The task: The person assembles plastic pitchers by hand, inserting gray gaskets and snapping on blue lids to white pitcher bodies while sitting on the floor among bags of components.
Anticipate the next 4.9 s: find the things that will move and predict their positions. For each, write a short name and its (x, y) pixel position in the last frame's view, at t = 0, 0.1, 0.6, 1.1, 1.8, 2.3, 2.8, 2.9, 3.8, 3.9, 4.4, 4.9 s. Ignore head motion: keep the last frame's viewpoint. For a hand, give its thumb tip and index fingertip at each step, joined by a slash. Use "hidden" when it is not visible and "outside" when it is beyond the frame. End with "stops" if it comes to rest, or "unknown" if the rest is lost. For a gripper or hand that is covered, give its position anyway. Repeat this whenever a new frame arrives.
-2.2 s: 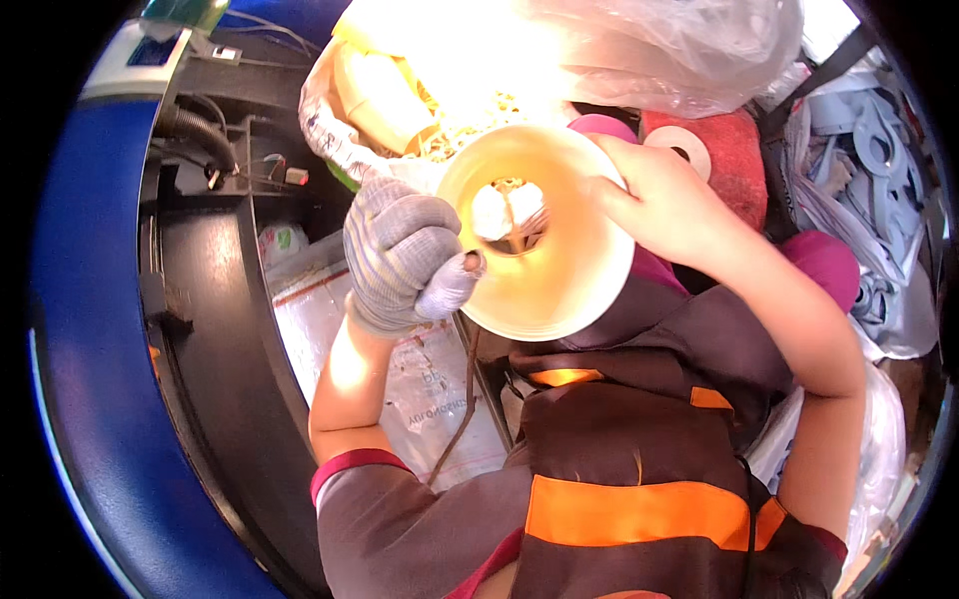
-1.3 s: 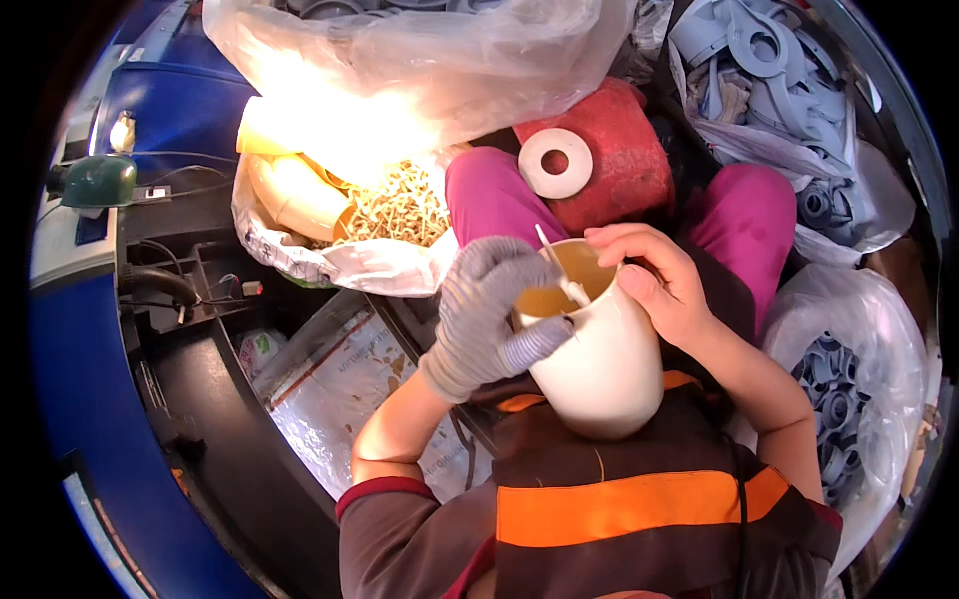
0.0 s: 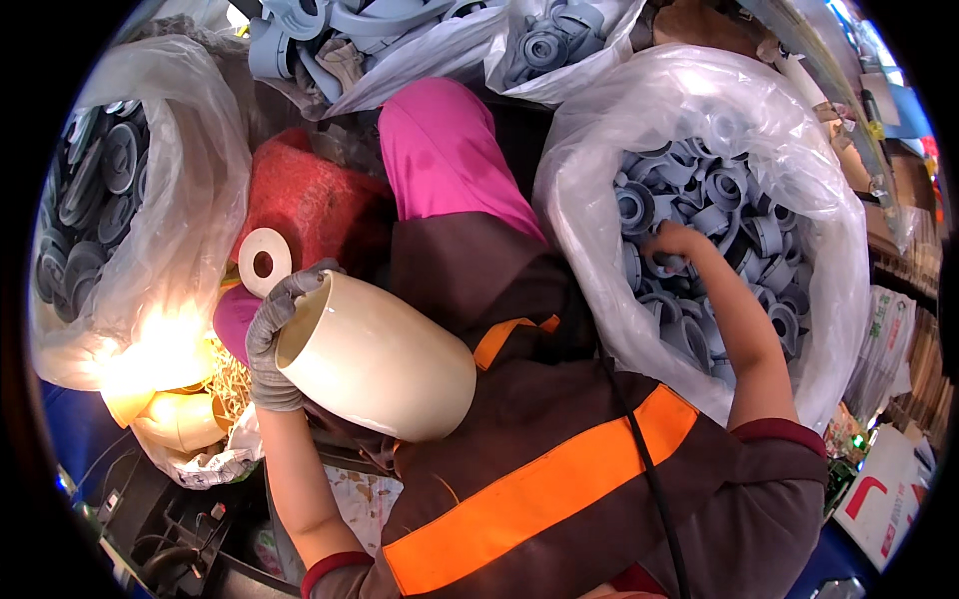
cream plastic pitcher body: (378, 356) (380, 357) (374, 360) (363, 382) (392, 369) (390, 389) (376, 305) (290, 230) (268, 254) (281, 240) (288, 235) (244, 231)
blue pitcher top with spout and handle: hidden hidden (608, 125) (329, 238) (314, 286) (328, 310) (335, 164) (270, 111) (211, 237) (221, 222) (209, 175) (176, 231)
thick white ring: (264, 262) (264, 262) (264, 262) (264, 262) (264, 262) (264, 262) (276, 248) (234, 269) hidden hidden (146, 275) (214, 301)
left hand: (279, 307)/(316, 283) (284, 313)/(316, 280) (301, 317)/(319, 272) (259, 321)/(294, 287) (240, 319)/(299, 259) (325, 353)/(318, 285) (305, 242)/(258, 218) (256, 263)/(215, 250) unknown
right hand: (648, 241)/(659, 242) (653, 239)/(660, 240) (700, 154)/(699, 115) (381, 172)/(358, 167) (336, 223)/(328, 218) (346, 238)/(373, 257) (388, 95)/(455, 125) (336, 73)/(372, 101) (298, 202)/(294, 172) (311, 190)/(309, 160) (270, 141)/(289, 119) (216, 213)/(218, 158)

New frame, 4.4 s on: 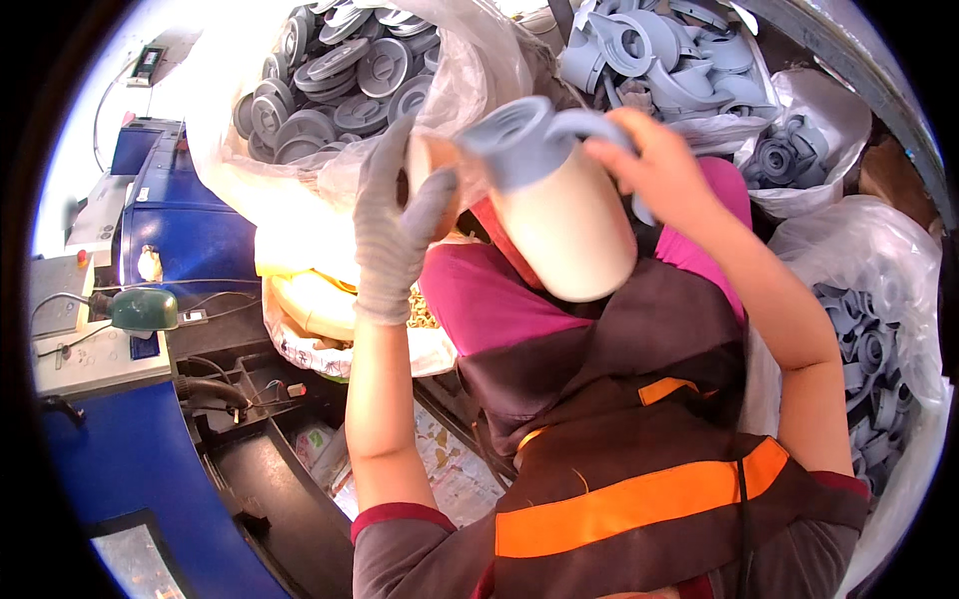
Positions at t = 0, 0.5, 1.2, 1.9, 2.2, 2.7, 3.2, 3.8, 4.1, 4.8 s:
cream plastic pitcher body: (566, 225) (588, 210) (386, 266) (398, 260) (381, 284) (393, 332) (443, 304) (465, 320) (454, 310) (575, 273)
blue pitcher top with spout and handle: (518, 141) (509, 168) (304, 276) (323, 316) (296, 348) (312, 401) (338, 367) (367, 355) (345, 356) (444, 225)
gray round pitcher base: hidden hidden hidden (420, 195) (427, 214) (438, 275) (546, 245) (547, 292) (573, 262) hidden
thick white ring: (429, 180) (509, 241) stops
left hand: (442, 172)/(410, 123) (485, 216)/(457, 181) (345, 310)/(372, 291) (367, 324)/(394, 298) (353, 351)/(372, 317) (361, 375)/(383, 343) (358, 345)/(381, 307) (390, 323)/(415, 304) (361, 333)/(387, 301) (431, 247)/(439, 223)
right hand: (589, 148)/(599, 137) (539, 177)/(547, 136) (455, 67)/(462, 64) (481, 228)/(466, 208) (493, 260)/(478, 236) (498, 316)/(462, 247) (548, 267)/(525, 203) (582, 325)/(528, 266) (563, 284)/(554, 217) (564, 230)/(542, 175)

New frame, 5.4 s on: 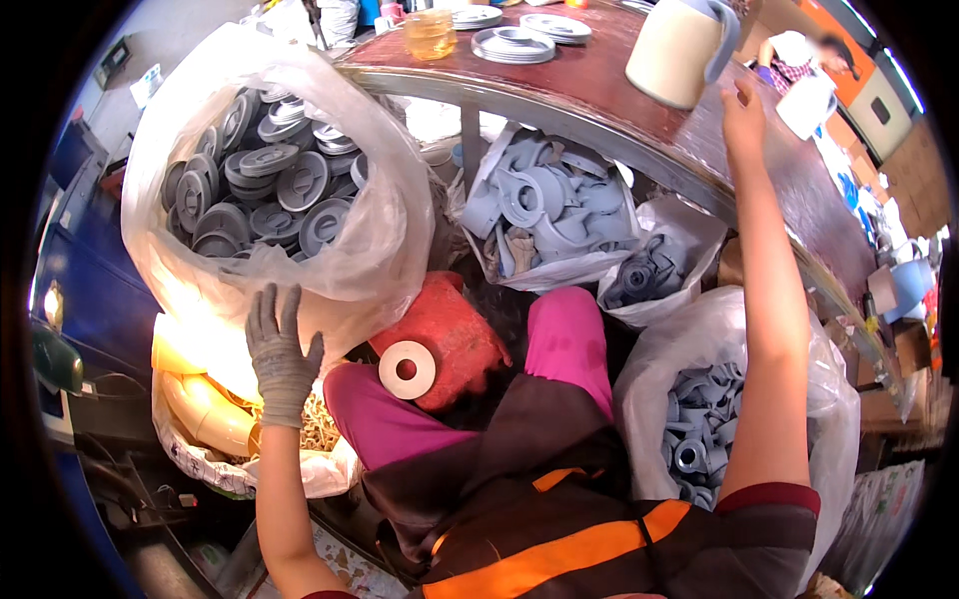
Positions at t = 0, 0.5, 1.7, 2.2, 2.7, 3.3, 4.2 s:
cream plastic pitcher body: hidden hidden (231, 568) (231, 568) (257, 546) (217, 531) (441, 475)
clear plastic bag of gray round bases: (277, 187) (264, 248) (303, 268) stops
left hand: (311, 335)/(293, 285) (270, 393)/(266, 396) (314, 393)/(310, 378) (341, 579)/(307, 586) (269, 550)/(256, 570) (262, 534)/(253, 531) (235, 430)/(234, 424)
right hand: (730, 84)/(738, 77) (366, 281)/(361, 279) (399, 290)/(400, 286) (465, 316)/(458, 312) (469, 331)/(463, 327) (355, 457)/(335, 450) (473, 469)/(472, 449)

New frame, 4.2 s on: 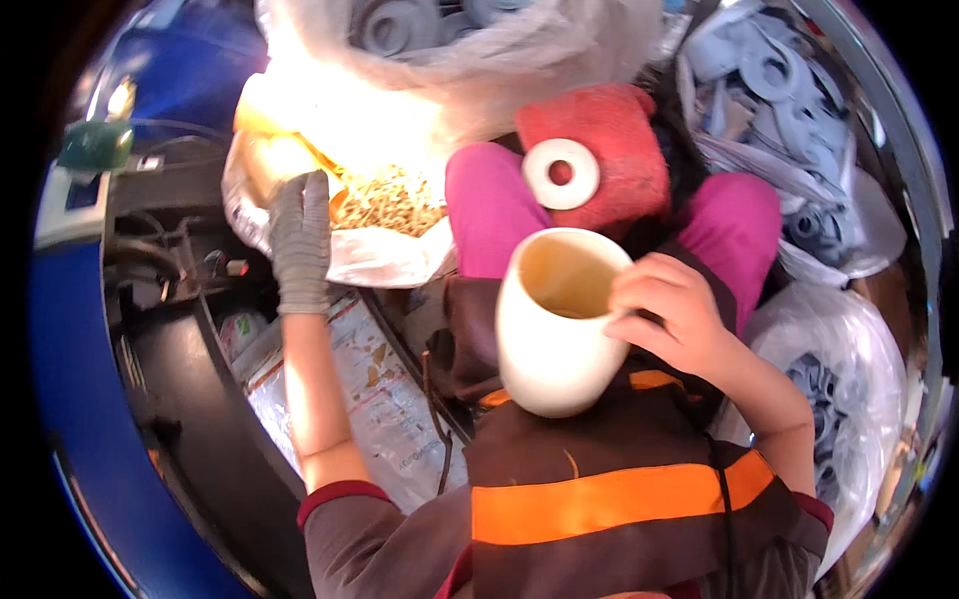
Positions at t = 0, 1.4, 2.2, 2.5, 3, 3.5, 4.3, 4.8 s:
thick white ring: (560, 174) (560, 174) (560, 174) (560, 174) (560, 174) (560, 174) (565, 168) (473, 44)
cream plastic pitcher body: (563, 322) (672, 342) (605, 337) (606, 337) (603, 343) (596, 344) (613, 354) (621, 156)
blue pitcher top with spout and handle: hidden (817, 345) (690, 191) (640, 208) (632, 228) (604, 234) (643, 249) (652, 75)
left hand: (317, 192)/(318, 187) (613, 243)/(642, 237) (612, 227)/(641, 221) (567, 170)/(618, 183) (553, 186)/(624, 208) (573, 238)/(612, 221) (582, 178)/(563, 131) (505, 36)/outside
right hand: (609, 335)/(622, 309) (843, 394)/(857, 389) (746, 241)/(754, 207) (711, 211)/(693, 199) (695, 228)/(685, 215) (661, 233)/(657, 216) (706, 262)/(711, 286) (705, 131)/(711, 109)

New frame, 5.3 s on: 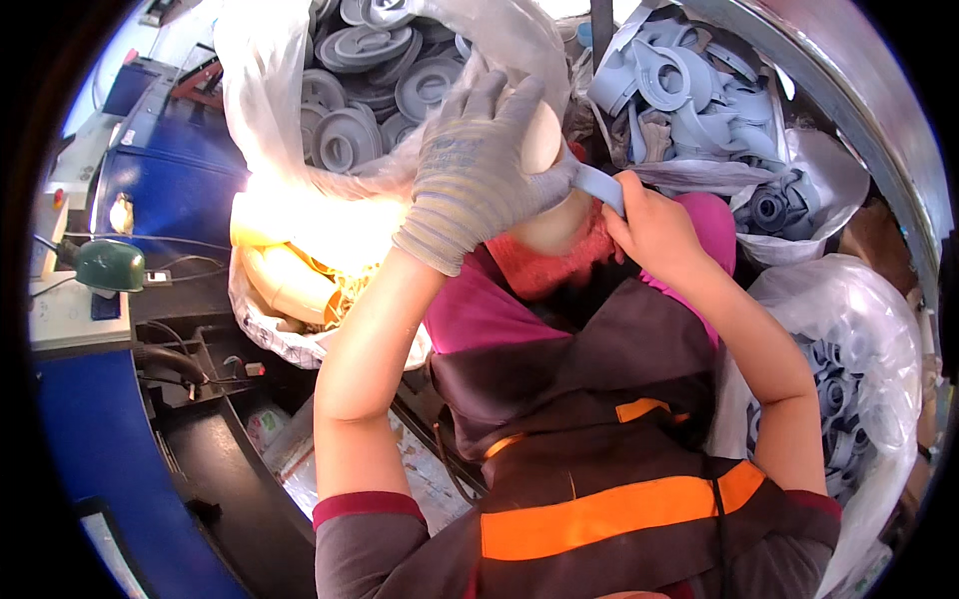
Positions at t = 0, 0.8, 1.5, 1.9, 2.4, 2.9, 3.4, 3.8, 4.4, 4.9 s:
thick white ring: (532, 138) (460, 125) (494, 200) (505, 226) stops
cream plastic pitcher body: (554, 225) (580, 221) (467, 276) (396, 270) (428, 249) (443, 264) (461, 285) (512, 313) hidden hidden
blue pitcher top with spout and handle: (575, 171) (572, 130) (373, 279) (339, 333) (362, 307) (372, 314) (379, 319) (404, 293) hidden hidden
gray round pitcher base: hidden hidden hidden (358, 122) (455, 177) (501, 219) (535, 255) hidden hidden hidden
left hand: (561, 165)/(531, 73) (482, 110)/(445, 69) (362, 264)/(390, 259) (327, 333)/(347, 310) (341, 298)/(366, 271) (354, 297)/(383, 271) (358, 298)/(387, 278) (420, 320)/(418, 286) (492, 254)/(501, 251) (502, 274)/(517, 285)
right hand: (606, 214)/(617, 189) (652, 166)/(654, 151) (413, 129)/(414, 137) (384, 152)/(394, 122) (484, 230)/(474, 155) (537, 254)/(496, 175) (560, 289)/(523, 220) (574, 208)/(559, 229) unknown

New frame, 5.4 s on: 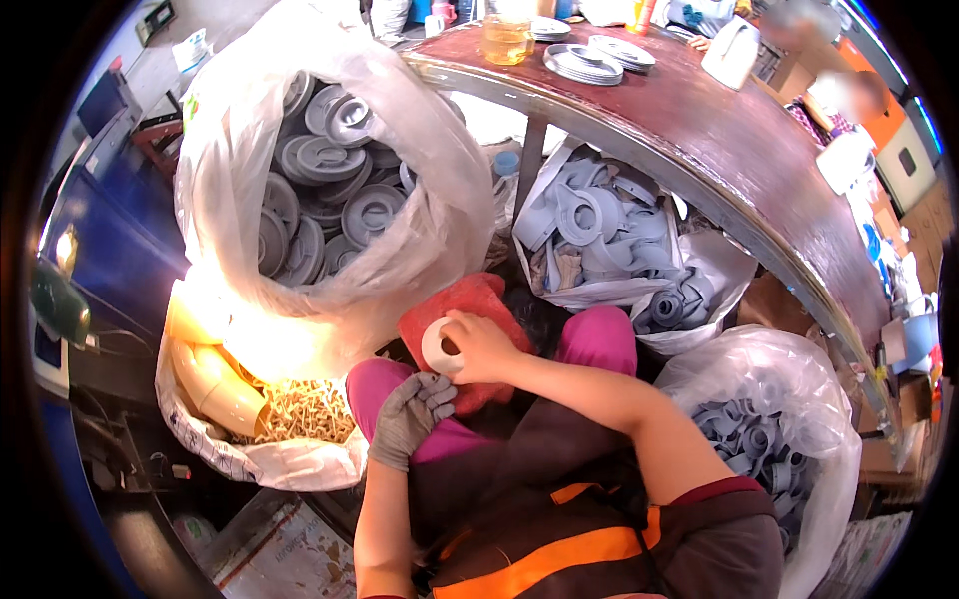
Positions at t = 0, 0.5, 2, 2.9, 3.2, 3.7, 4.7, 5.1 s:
thick white ring: (445, 346) (659, 106) hidden hidden hidden hidden (594, 180) (594, 180)
cream plastic pitcher body: hidden hidden hidden (303, 528) (295, 528) (379, 425) (450, 422) (458, 496)
left hand: (415, 379)/(430, 380) (434, 375)/(450, 379) (334, 540)/(337, 540) (293, 536)/(260, 525) (284, 534)/(273, 534) (300, 499)/(290, 481) (454, 475)/(433, 458) (419, 428)/(429, 422)
right hand: (453, 370)/(444, 330) (648, 119)/(665, 101) (475, 346)/(472, 346) (481, 350)/(478, 344) (464, 366)/(459, 363) (425, 405)/(405, 380) (498, 455)/(476, 387) (483, 448)/(474, 429)

